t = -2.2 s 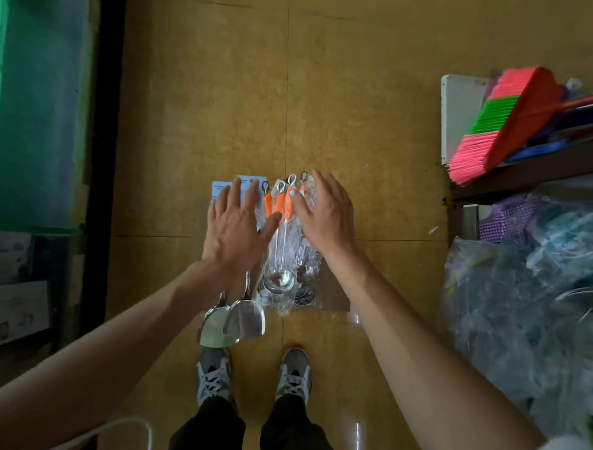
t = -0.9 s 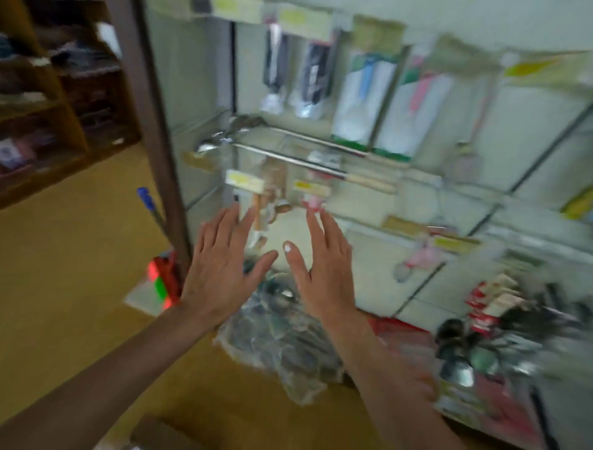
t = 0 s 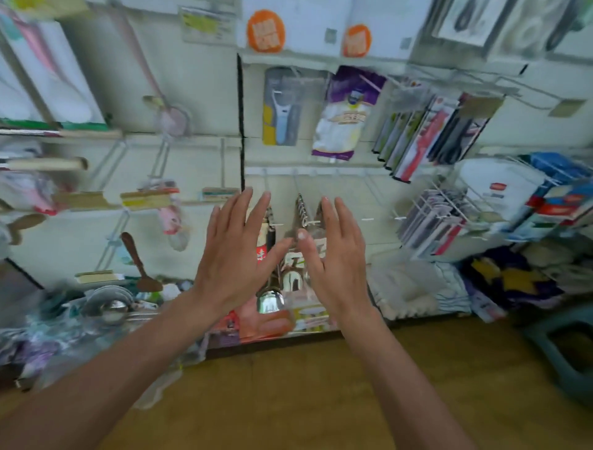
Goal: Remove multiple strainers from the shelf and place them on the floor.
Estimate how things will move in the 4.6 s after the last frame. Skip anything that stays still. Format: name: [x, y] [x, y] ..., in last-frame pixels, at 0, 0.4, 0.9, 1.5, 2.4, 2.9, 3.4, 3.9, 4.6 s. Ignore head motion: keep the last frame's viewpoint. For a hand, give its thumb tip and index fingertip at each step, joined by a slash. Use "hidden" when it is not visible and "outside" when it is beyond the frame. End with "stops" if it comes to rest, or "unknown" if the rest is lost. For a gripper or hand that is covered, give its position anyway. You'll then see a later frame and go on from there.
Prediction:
steel ladle in clear plastic wrap: hidden [326, 245] [326, 245] [326, 245] [321, 238] [326, 244] [332, 255] [336, 274] [139, 341]
left hand: [287, 236]/[266, 191] [349, 256]/[329, 215] [368, 263]/[347, 228] [331, 247]/[320, 224] [321, 248]/[309, 240] [320, 253]/[311, 250] [326, 262]/[321, 264] [328, 282]/[326, 279] [150, 348]/[145, 349]
right hand: [304, 230]/[326, 198] [365, 242]/[383, 213] [379, 247]/[395, 222] [338, 233]/[351, 216] [317, 227]/[326, 214] [322, 227]/[329, 221] [327, 234]/[332, 228] [330, 250]/[337, 244] [112, 325]/[121, 307]

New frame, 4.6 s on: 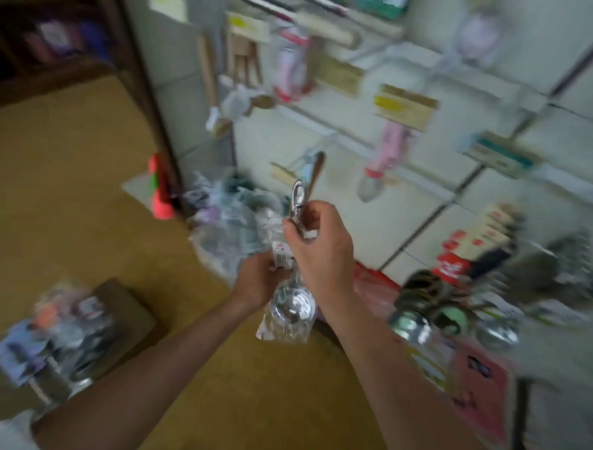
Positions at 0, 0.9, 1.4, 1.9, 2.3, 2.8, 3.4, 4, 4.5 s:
steel ladle in clear plastic wrap: [294, 260] outside [47, 299] [32, 361] [36, 370] [23, 370] [29, 370] [29, 370] hidden
left hand: [289, 273]/[286, 271] outside [43, 310]/[30, 312] [17, 363]/[21, 361] [15, 378]/[14, 379] outside outside outside [267, 132]/[261, 92]
right hand: [286, 224]/[302, 212] outside outside/[7, 269] outside [4, 353]/[7, 337] outside outside outside/[4, 70] [284, 125]/[329, 106]

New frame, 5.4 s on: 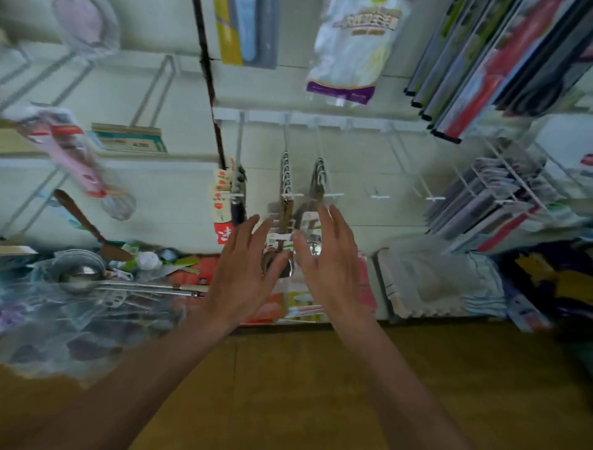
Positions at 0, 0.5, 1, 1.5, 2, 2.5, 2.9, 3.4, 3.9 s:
steel ladle in clear plastic wrap: [315, 212] [315, 212] [318, 215] [320, 232] [322, 251] [194, 278] outside outside outside
left hand: [286, 250]/[269, 218] [320, 242]/[312, 228] [309, 218]/[306, 222] [307, 231]/[307, 236] [311, 249]/[313, 251] [184, 276]/[190, 280] outside outside outside
right hand: [298, 231]/[322, 201] [305, 208]/[323, 195] [314, 197]/[322, 194] [316, 210]/[324, 201] [318, 227]/[326, 216] [176, 254]/[189, 236] outside outside outside

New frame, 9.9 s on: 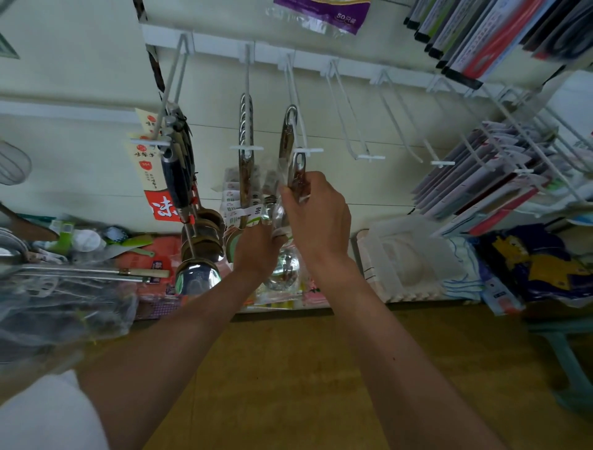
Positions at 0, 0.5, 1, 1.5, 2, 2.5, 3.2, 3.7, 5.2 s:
steel ladle in clear plastic wrap: [288, 223] [200, 243] outside hidden hidden hidden outside outside hidden
left hand: [279, 231]/[273, 248] [201, 262]/[197, 272] outside unknown
right hand: [285, 183]/[298, 182] [164, 208]/[190, 204] outside unknown

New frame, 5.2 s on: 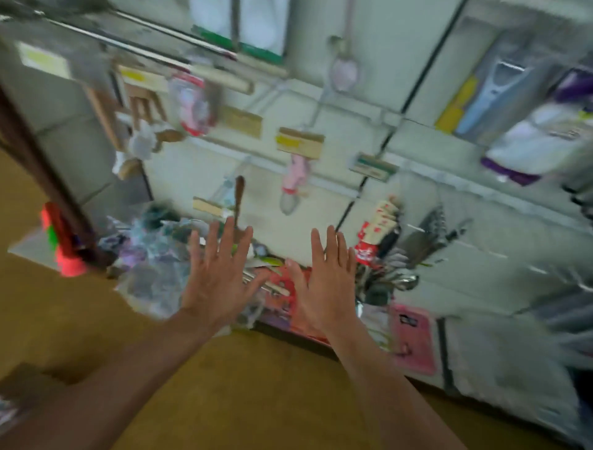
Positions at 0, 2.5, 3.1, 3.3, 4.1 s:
shiny steel ladle with paper label: [434, 252] [455, 256] [464, 276] [470, 289] [309, 303]
left hand: [267, 271]/[244, 232] [429, 260]/[422, 256] [428, 278]/[427, 281] [436, 288]/[436, 292] [292, 313]/[296, 308]
right hand: [291, 258]/[315, 233] [452, 236]/[452, 234] [460, 258]/[460, 257] [466, 267]/[465, 265] [290, 266]/[295, 264]

